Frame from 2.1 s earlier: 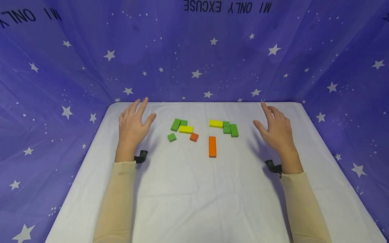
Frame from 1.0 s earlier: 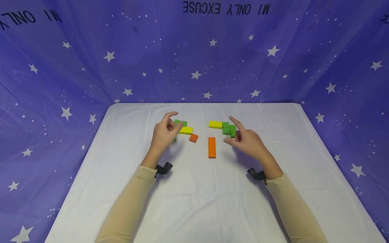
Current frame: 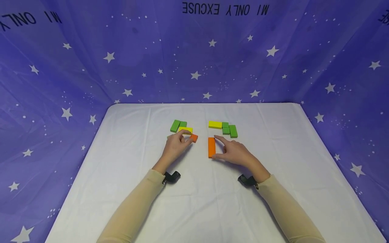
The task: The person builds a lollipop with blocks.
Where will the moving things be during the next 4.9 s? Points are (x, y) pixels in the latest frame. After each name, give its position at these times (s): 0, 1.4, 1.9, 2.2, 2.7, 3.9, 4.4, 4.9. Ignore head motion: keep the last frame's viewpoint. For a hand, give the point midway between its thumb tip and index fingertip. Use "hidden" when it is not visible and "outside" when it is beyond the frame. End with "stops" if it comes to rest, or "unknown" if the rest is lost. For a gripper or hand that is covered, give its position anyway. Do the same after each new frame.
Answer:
long orange block: (211, 148) (207, 154) (204, 158) stops
small orange square block: (194, 138) (193, 140) (194, 141) (197, 142) (201, 144) stops
left hand: (191, 136) (191, 139) (192, 140) (194, 141) (197, 143) (202, 150) stops
right hand: (212, 147) (208, 156) (204, 159) (203, 160) (202, 160) (202, 157) stops

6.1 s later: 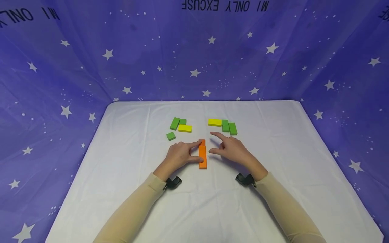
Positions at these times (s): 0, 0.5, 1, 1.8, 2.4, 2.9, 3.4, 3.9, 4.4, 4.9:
yellow rectangular block: (215, 122) (215, 122) (215, 122) (215, 122) (215, 123) (215, 122) (214, 124) (211, 127) (207, 132) (204, 137)
right hand: (209, 143) (220, 125) (222, 121) (220, 122) (220, 124) (220, 124) (220, 126) (217, 129) (213, 134) (210, 138)

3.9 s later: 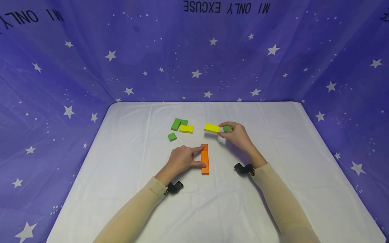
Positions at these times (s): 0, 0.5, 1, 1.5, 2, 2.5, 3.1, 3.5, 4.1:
yellow rectangular block: (212, 128) (208, 133) (205, 138) (204, 141) stops
right hand: (218, 130) (214, 135) (211, 138) (210, 141) stops

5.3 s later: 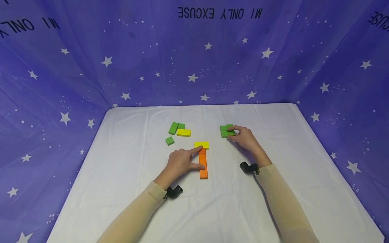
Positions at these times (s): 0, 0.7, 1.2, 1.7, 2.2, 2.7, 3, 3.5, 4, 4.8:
small green square block: (224, 134) (224, 136) (220, 135) (217, 132) (211, 134) (206, 136) stops
right hand: (227, 134) (226, 136) (222, 135) (219, 132) (212, 133) (208, 136) stops

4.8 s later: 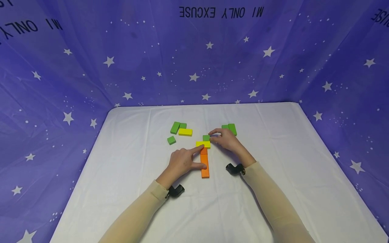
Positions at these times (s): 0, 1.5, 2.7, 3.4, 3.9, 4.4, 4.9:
small green square block: (225, 127) (225, 127) (225, 129) (222, 128) (218, 126) (213, 126) (209, 129)
right hand: (209, 137) (224, 126) (227, 129) (224, 127) (219, 126) (214, 126) (210, 129)

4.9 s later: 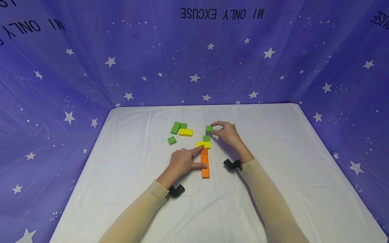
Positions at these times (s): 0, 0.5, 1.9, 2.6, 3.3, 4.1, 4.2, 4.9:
right hand: (210, 129) (208, 131) (207, 132) (209, 132) (209, 132) (220, 124) (222, 124) (233, 128)

